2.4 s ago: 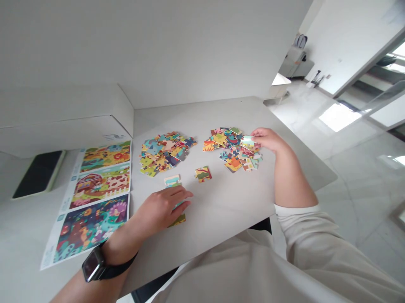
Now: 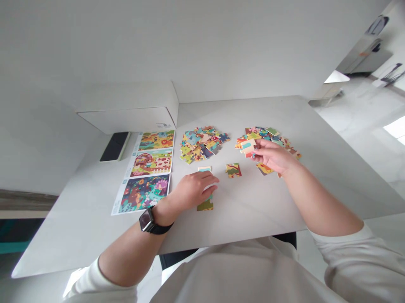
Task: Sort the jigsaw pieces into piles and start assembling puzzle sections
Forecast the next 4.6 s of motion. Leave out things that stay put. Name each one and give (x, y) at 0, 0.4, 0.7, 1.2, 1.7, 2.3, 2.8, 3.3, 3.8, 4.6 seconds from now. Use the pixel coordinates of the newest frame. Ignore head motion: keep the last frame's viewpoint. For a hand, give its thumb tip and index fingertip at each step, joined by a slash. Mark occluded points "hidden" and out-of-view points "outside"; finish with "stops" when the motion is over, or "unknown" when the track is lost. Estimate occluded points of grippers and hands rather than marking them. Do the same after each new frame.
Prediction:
cream, teal and red jigsaw piece: (249, 148) (241, 155) (238, 157) (222, 167) (219, 171) (218, 172) (217, 173) (217, 175) (217, 174) (222, 169)
left hand: (215, 187)/(218, 184) (195, 170)/(197, 165) (198, 174)/(200, 167) (201, 178)/(201, 171) (203, 179)/(203, 173) (201, 178)/(214, 176) (200, 179)/(212, 176) (202, 179)/(210, 169) stops
right hand: (251, 151)/(249, 145) (242, 161)/(240, 155) (240, 162)/(238, 158) (227, 172)/(222, 161) (223, 174)/(219, 165) (224, 174)/(219, 167) (224, 179)/(219, 175) (224, 178)/(216, 170) (224, 178)/(217, 169) (227, 174)/(221, 162)

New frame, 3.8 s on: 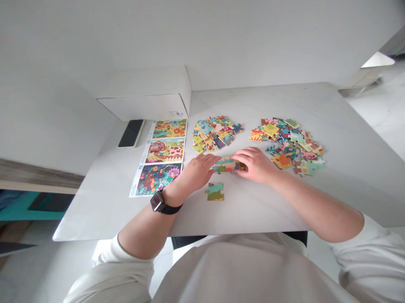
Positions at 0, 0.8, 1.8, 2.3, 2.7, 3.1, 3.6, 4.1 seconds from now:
cream, teal and red jigsaw piece: (229, 166) (234, 161) (231, 163) (230, 164) (212, 149) (202, 151) (205, 153) (208, 153)
left hand: (213, 170)/(221, 160) (212, 169)/(219, 158) (222, 159)/(219, 168) (223, 161)/(218, 168) (205, 151)/(201, 158) (193, 150)/(189, 158) (196, 151)/(193, 157) (198, 151)/(195, 159)
right hand: (235, 170)/(229, 161) (240, 166)/(234, 153) (238, 169)/(232, 153) (237, 169)/(232, 152) (239, 168)/(234, 148) (238, 168)/(233, 164) (237, 171)/(232, 166) (234, 178)/(224, 170)

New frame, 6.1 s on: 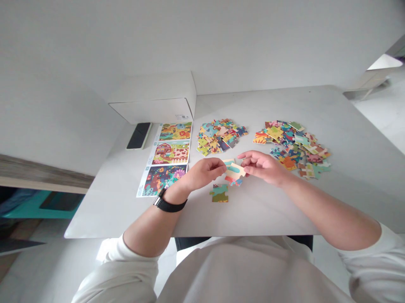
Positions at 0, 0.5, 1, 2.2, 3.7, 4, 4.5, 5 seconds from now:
cream, teal and red jigsaw piece: (234, 173) (243, 186) (227, 163) (234, 181) (236, 164) (237, 162) (208, 163) (211, 169)
left hand: (228, 169)/(223, 176) (238, 181)/(231, 188) (219, 161)/(213, 170) (219, 168)/(224, 165) (226, 164)/(228, 164) (232, 165)/(227, 163) (204, 157)/(204, 156) (203, 160)/(203, 160)
right hand: (243, 169)/(237, 160) (240, 173)/(237, 167) (241, 167)/(238, 163) (240, 187)/(237, 177) (242, 171)/(242, 157) (239, 173)/(241, 158) (256, 155)/(254, 147) (257, 155)/(253, 154)

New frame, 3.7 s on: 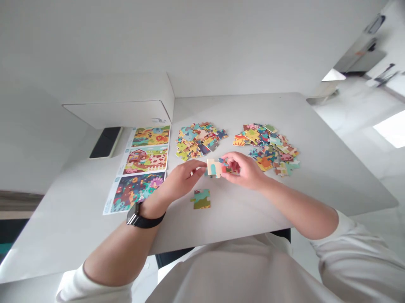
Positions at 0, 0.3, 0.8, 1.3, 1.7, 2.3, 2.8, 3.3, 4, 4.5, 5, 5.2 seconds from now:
cream, teal and red jigsaw piece: (216, 168) (217, 167) (189, 169) (189, 173) stops
yellow jigsaw piece with green patch: (252, 135) (252, 135) (252, 135) (252, 135) (252, 135) (252, 135) (252, 135) (252, 135) (253, 135) (258, 143) stops
cream and brown jigsaw piece: hidden hidden hidden hidden hidden (289, 144) (298, 146) (299, 149) (300, 153) stops
left hand: (206, 169)/(209, 169) (211, 170)/(207, 168) (184, 163)/(184, 162) (184, 166)/(183, 166) (192, 165)/(191, 166) (193, 168)/(193, 167) (195, 169)/(194, 168) (195, 168)/(194, 167) (196, 169)/(195, 168) (195, 169)/(195, 168) (195, 171)/(196, 170) (195, 177)/(197, 172)
right hand: (223, 175)/(222, 161) (220, 177)/(221, 162) (236, 159)/(233, 151) (237, 158)/(234, 157) (278, 133)/(274, 131) (282, 149)/(282, 143) (301, 142)/(296, 140) (276, 145)/(277, 137) (256, 143)/(254, 132) (257, 150)/(257, 145) (254, 151)/(253, 138) (255, 150)/(252, 139)

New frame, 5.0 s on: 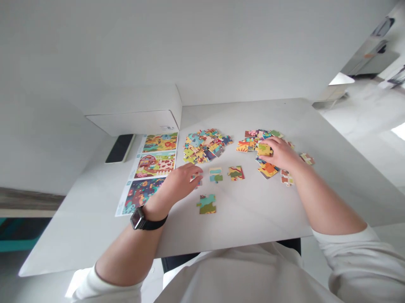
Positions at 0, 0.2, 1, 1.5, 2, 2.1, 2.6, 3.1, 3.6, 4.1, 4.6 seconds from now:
yellow jigsaw piece with green patch: (264, 149) (264, 150) (258, 150) (250, 162) (225, 202) (225, 202) (228, 204) (229, 205) stops
left hand: (201, 176)/(202, 175) (201, 182)/(203, 177) (200, 177)/(203, 173) (205, 181)/(204, 178) (207, 197)/(207, 195) (207, 197)/(207, 196) (203, 199)/(203, 200) (197, 195)/(199, 199) (197, 193)/(199, 197) (198, 174)/(197, 175) (199, 175)/(199, 175)
right hand: (260, 156)/(258, 144) (260, 156)/(258, 145) (256, 159)/(254, 138) (248, 172)/(244, 156) (225, 217)/(220, 199) (225, 215)/(220, 198) (229, 216)/(224, 196) (233, 214)/(225, 200) (230, 213)/(225, 199) (275, 142)/(271, 140) (279, 148)/(274, 147)

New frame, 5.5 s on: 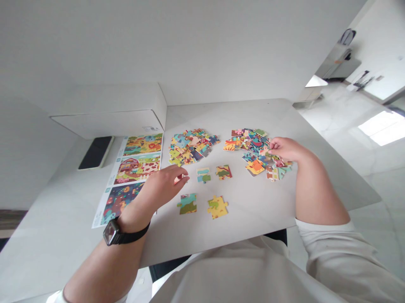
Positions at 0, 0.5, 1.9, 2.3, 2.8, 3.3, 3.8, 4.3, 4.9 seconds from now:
cream jigsaw piece with green and teal patches: (271, 152) (251, 153) (206, 166) (213, 163) stops
left hand: (187, 177)/(186, 178) (189, 177)/(190, 178) (201, 174)/(198, 180) (185, 163)/(186, 164) (189, 168)/(189, 165) (187, 167)/(187, 165) (172, 170)/(174, 168) (175, 183)/(180, 175) (175, 172)/(185, 169)
right hand: (266, 153)/(269, 151) (247, 146)/(248, 143) (212, 167)/(215, 170) (219, 158)/(220, 159) (218, 159)/(220, 160) (219, 161)/(220, 162) (218, 163)/(222, 162) (217, 164)/(221, 163) (216, 165)/(220, 165)

